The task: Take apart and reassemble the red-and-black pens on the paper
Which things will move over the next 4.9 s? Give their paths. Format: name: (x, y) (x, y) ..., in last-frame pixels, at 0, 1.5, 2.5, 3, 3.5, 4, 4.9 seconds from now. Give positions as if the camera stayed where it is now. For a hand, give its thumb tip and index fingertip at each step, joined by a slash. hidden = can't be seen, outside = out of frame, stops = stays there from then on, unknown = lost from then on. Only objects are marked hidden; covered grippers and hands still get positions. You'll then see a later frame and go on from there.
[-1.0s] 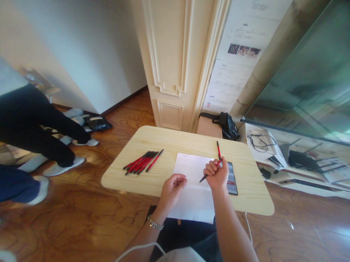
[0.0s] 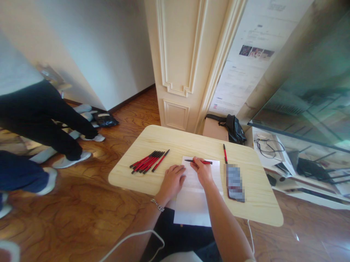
red-and-black pen: (199, 162) (204, 159) (214, 167) (204, 173) (212, 174) (234, 153) (228, 153)
left hand: (184, 176)/(188, 169) (184, 176)/(188, 169) (186, 176)/(188, 172) (201, 178)/(204, 176) (213, 175)/(212, 176) (207, 177)/(205, 174) (195, 178)/(193, 175)
right hand: (196, 157)/(196, 160) (199, 157)/(196, 161) (226, 157)/(217, 164) (218, 171)/(214, 170) (212, 186)/(213, 182) (234, 154)/(233, 155) (228, 155)/(228, 156)

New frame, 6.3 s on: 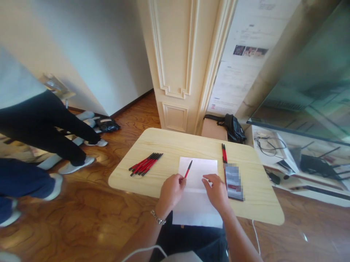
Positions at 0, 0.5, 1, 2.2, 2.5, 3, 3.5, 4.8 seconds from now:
red-and-black pen: (186, 174) (197, 182) (197, 183) (196, 183) (195, 183) (196, 189) stops
left hand: (185, 179)/(185, 181) (199, 186)/(194, 188) (191, 186)/(189, 188) (199, 183)/(198, 185) (198, 182)/(198, 189) (198, 183)/(201, 188) (198, 184)/(201, 187) (198, 184)/(200, 183)
right hand: (205, 180)/(203, 177) (204, 192)/(202, 185) (209, 183)/(206, 180) (200, 169)/(195, 169) (200, 169)/(196, 174) (201, 169)/(199, 172) (203, 170)/(196, 170) (200, 171)/(196, 170)

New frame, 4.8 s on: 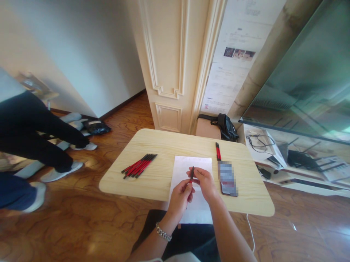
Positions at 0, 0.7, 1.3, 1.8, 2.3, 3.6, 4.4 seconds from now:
red-and-black pen: (190, 186) (190, 189) (182, 189) (182, 189) (186, 191) (187, 197) (191, 199)
thin ink refill: hidden (192, 178) (185, 177) (185, 177) (189, 177) (198, 174) (197, 173)
left hand: (192, 183)/(195, 181) (192, 184)/(195, 182) (185, 186)/(187, 183) (186, 185)/(187, 181) (190, 187)/(191, 185) (191, 187)/(192, 187) (192, 185)/(195, 191)
right hand: (195, 169)/(191, 169) (196, 166)/(194, 165) (189, 170)/(191, 168) (191, 168)/(190, 173) (193, 168)/(194, 173) (196, 171)/(197, 173) (196, 182)/(190, 182)

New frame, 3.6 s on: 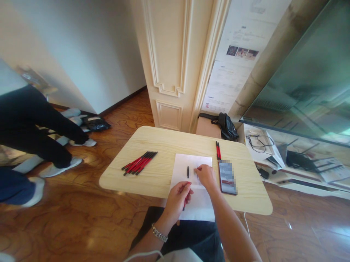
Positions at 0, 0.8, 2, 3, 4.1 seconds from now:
red-and-black pen: (187, 194) (191, 197) (193, 196) (204, 175) (205, 169)
right hand: (196, 169)/(197, 171) (196, 180)/(190, 180) (204, 171)/(203, 173) (205, 173)/(204, 172) (204, 168)/(205, 171)

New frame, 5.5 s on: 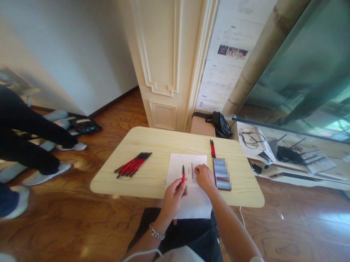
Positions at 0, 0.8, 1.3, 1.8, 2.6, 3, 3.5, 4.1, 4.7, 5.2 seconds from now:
thin ink refill: (192, 171) (192, 171) (192, 171) (192, 167) (190, 174) (191, 177) (186, 175) (189, 174) (190, 174) (186, 176)
small metal spring: (189, 171) (189, 171) (189, 171) (189, 171) hidden hidden (188, 170) (195, 161) (192, 165) (186, 173)
left hand: (186, 184)/(188, 179) (188, 186)/(190, 181) (188, 186)/(190, 182) (186, 186)/(189, 182) (188, 187)/(190, 182) (190, 188)/(192, 185) (186, 187)/(188, 184) stops
right hand: (198, 170)/(196, 171) (190, 175)/(188, 173) (196, 169)/(194, 168) (194, 166)/(194, 168) (193, 169)/(193, 167) (192, 176)/(192, 177) (189, 168)/(190, 169) (198, 160)/(196, 158) (195, 163)/(194, 162) (188, 172)/(188, 170)

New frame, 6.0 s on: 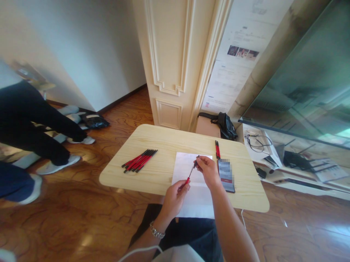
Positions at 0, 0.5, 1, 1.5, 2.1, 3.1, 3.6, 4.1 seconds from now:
red-and-black pen: (185, 184) (187, 184) (188, 184) (191, 189) (190, 184) (191, 188) stops
black pen grip tip: (196, 163) (197, 163) (195, 168) (195, 175) (195, 171) (194, 173) stops
left hand: (189, 186)/(191, 182) (191, 186)/(193, 184) (191, 187)/(193, 183) (193, 185)/(197, 187) (194, 186)/(192, 187) (195, 187)/(194, 189) stops
right hand: (198, 159)/(196, 159) (202, 159)/(201, 158) (198, 164)/(197, 163) (198, 171)/(195, 170) (193, 172)/(196, 177) (195, 171)/(195, 173) (195, 171)/(192, 172) (195, 171)/(192, 173)

